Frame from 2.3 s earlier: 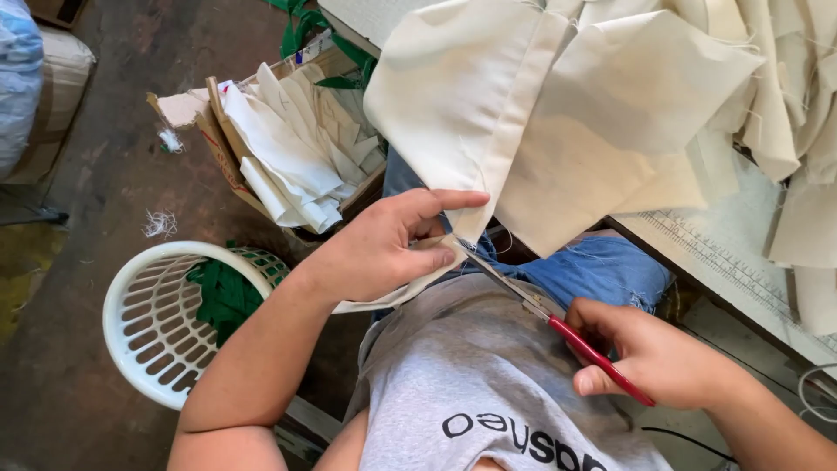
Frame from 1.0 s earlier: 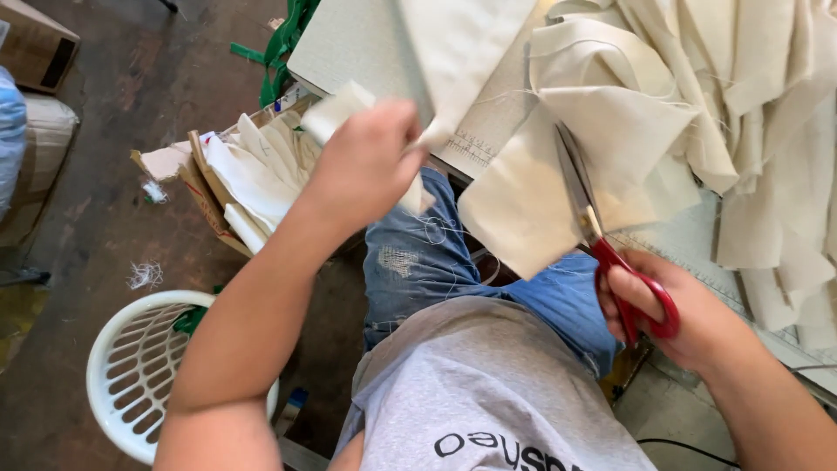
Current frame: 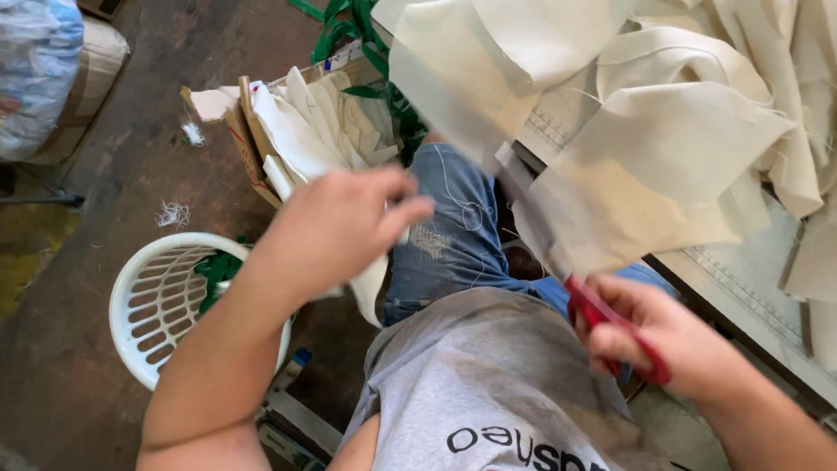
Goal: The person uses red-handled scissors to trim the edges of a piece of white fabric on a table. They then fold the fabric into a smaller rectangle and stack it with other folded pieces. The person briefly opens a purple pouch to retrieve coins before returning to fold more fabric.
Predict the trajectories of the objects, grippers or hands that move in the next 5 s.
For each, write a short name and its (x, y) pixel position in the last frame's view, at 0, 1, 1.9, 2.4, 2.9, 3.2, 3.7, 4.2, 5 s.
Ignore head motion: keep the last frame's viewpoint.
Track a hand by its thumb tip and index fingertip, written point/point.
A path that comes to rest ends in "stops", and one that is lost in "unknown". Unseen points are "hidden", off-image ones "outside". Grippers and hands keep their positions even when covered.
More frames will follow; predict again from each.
red-handled scissors: (572, 281) (617, 197) (645, 178) (637, 362) (682, 199) (665, 263) (633, 284) (702, 149) (617, 200)
white fabric piece: (369, 277) outside (415, 48) hidden hidden hidden hidden hidden hidden
white fabric piece: (447, 85) (459, 105) (482, 109) (606, 80) (812, 32) (812, 32) hidden hidden hidden
white fabric piece: (552, 29) outside outside outside outside outside outside (560, 124) (523, 108)
white fabric piece: hidden hidden hidden hidden hidden hidden hidden outside (602, 3)
left hand: (432, 206)/(418, 201) (508, 117)/(517, 54) (483, 107)/(471, 107) unknown
right hand: (598, 343)/(584, 333) (626, 232)/(617, 240) (635, 233)/(674, 246) (654, 415)/(626, 407) (710, 180)/(652, 214) (693, 282)/(655, 317) (675, 339)/(613, 331) (748, 162)/(676, 197) (623, 247)/(657, 257)

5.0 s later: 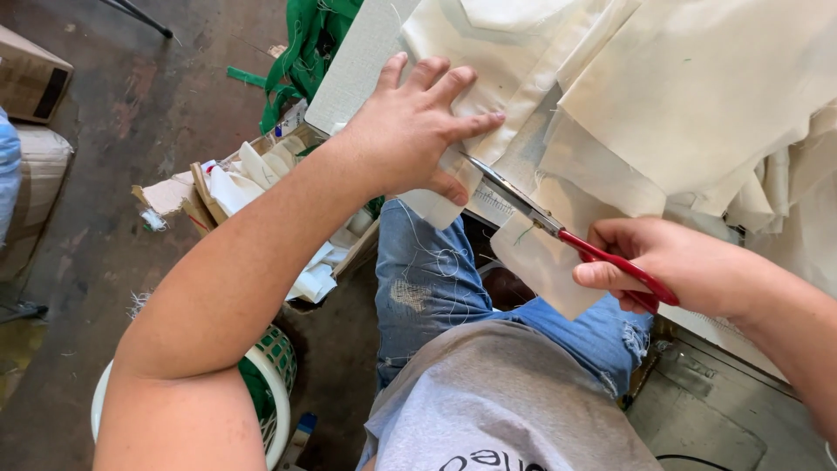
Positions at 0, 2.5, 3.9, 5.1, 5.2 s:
white fabric piece: (504, 59) (536, 138) hidden outside outside
left hand: (468, 206)/(503, 112) (468, 18)/(452, 16) (633, 96)/(597, 86) unknown

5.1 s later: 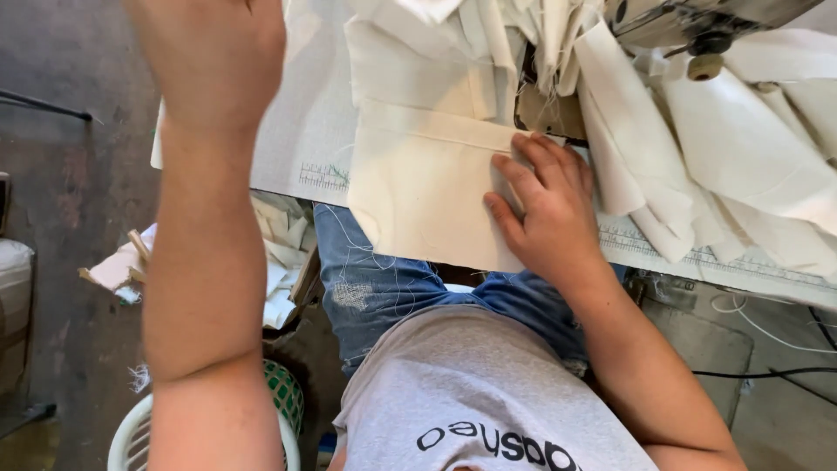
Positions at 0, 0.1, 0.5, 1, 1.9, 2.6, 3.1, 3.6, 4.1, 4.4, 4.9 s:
white fabric piece: hidden hidden (365, 245) (454, 282) (438, 214) (438, 214) hidden hidden hidden hidden hidden
white fabric piece: hidden hidden hidden hidden (415, 10) (488, 307) (470, 203) (463, 196) stops
right hand: (486, 196)/(496, 160) (486, 193)/(497, 157) (439, 239)/(554, 140) (596, 252)/(577, 226) (469, 232)/(490, 161) (497, 309)/(479, 270) (492, 193)/(505, 153) (466, 224)/(488, 153) (467, 208)/(479, 162) (458, 211)/(464, 159) (509, 224)/(573, 144)

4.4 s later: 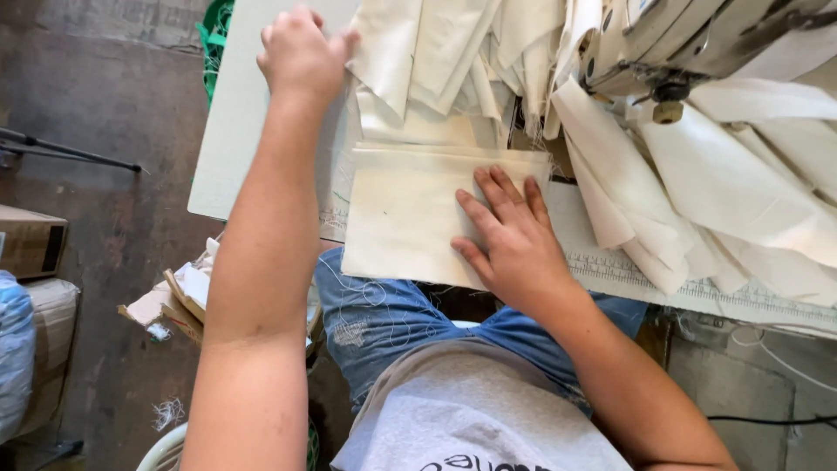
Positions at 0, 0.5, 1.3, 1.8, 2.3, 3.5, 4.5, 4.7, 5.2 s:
white fabric piece: (386, 52) (373, 37) (445, 214) (456, 210) (456, 210) hidden hidden hidden hidden
white fabric piece: hidden hidden (421, 45) (441, 5) (418, 281) (347, 252) stops
white fabric piece: hidden hidden hidden hidden hidden (605, 180) (477, 226) stops
white fabric piece: hidden hidden hidden hidden hidden hidden (525, 101) (592, 192) (487, 168)
left hand: (362, 44)/(334, 40) (363, 151)/(411, 143) (455, 220)/(432, 153) (416, 30)/(417, 26) (359, 291)/(329, 307) (549, 204)/(534, 148) (480, 160)/(496, 97) (513, 207)/(553, 174) (457, 194)/(430, 151)
right hand: (457, 240)/(462, 194) (489, 246)/(531, 177) (472, 238)/(487, 178) (475, 250)/(488, 193) (494, 280)/(481, 248) (647, 210)/(651, 207) (603, 223)/(665, 188) (540, 224)/(578, 171) (545, 169)/(550, 161)

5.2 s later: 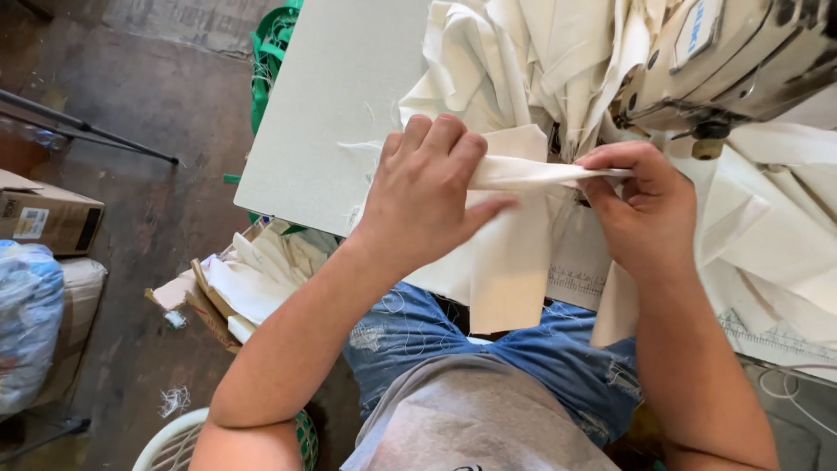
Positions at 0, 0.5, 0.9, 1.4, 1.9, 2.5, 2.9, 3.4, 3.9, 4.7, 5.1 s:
white fabric piece: (510, 235) (510, 235) (498, 236) (711, 258) (691, 319) (532, 344) (473, 235) (456, 220) (471, 200) hidden hidden
white fabric piece: (523, 174) (384, 171) (401, 354) (451, 249) (437, 216) (459, 225) hidden hidden hidden hidden hidden
white fabric piece: (617, 301) (617, 301) (617, 301) (617, 301) (617, 301) (617, 301) (617, 301) (666, 245) (465, 299) (450, 209) (449, 215)
white fabric piece: hidden hidden hidden hidden hidden hidden hidden (764, 208) (764, 208) (764, 208) (731, 199)
left hand: (495, 194)/(473, 152) (313, 181)/(320, 176) (294, 334)/(303, 323) (450, 180)/(447, 180) (544, 306)/(551, 193) (492, 388)/(501, 327) (455, 221)/(452, 179) (548, 312)/(544, 205) (419, 236)/(416, 229) (589, 286)/(583, 211) (555, 318)/(557, 221)
right hand: (579, 178)/(587, 170) (585, 165)/(595, 154) (464, 163)/(506, 95) (793, 240)/(801, 244) outside (574, 345)/(570, 319) (740, 235)/(764, 245) (712, 278)/(733, 272) (562, 304)/(562, 298) (775, 241)/(822, 204) (758, 217)/(746, 214)

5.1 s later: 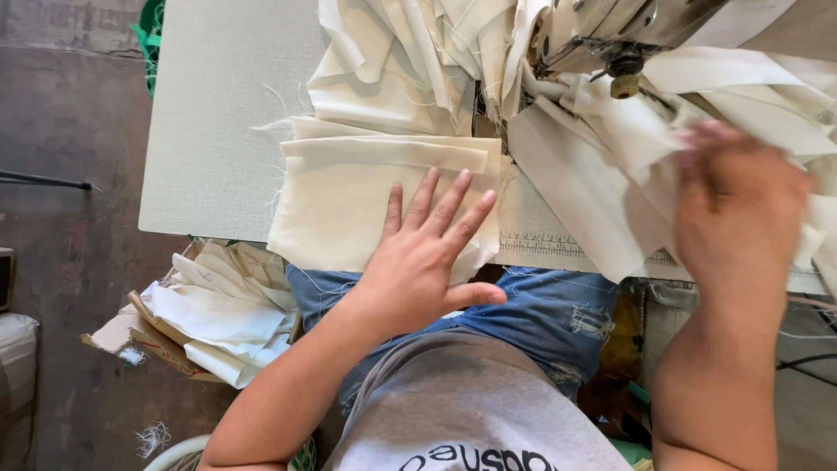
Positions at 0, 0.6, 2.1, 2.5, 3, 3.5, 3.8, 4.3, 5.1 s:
white fabric piece: (654, 150) (654, 221) (383, 216) (383, 216) (383, 216) hidden hidden hidden hidden
white fabric piece: (575, 190) (575, 190) (579, 184) (564, 224) (576, 279) (376, 238) (396, 211) (400, 216) (386, 223)
white fabric piece: hidden hidden (694, 230) (694, 230) (694, 230) (694, 230) (694, 230) (694, 230) (700, 180)
left hand: (506, 295)/(494, 195) (572, 270)/(557, 259) (514, 293)/(497, 250) (544, 239)/(534, 206) (524, 231)/(548, 228) (265, 165)/(253, 179) (322, 164)/(299, 168) (432, 239)/(390, 150) (577, 264)/(559, 254)
right hand: (684, 159)/(674, 158) (707, 259)/(663, 238) (589, 269)/(590, 261) (606, 265)/(617, 247) (617, 303)/(632, 284) (483, 187)/(486, 167) (460, 169)/(464, 130) (511, 225)/(521, 195) (690, 203)/(738, 153)

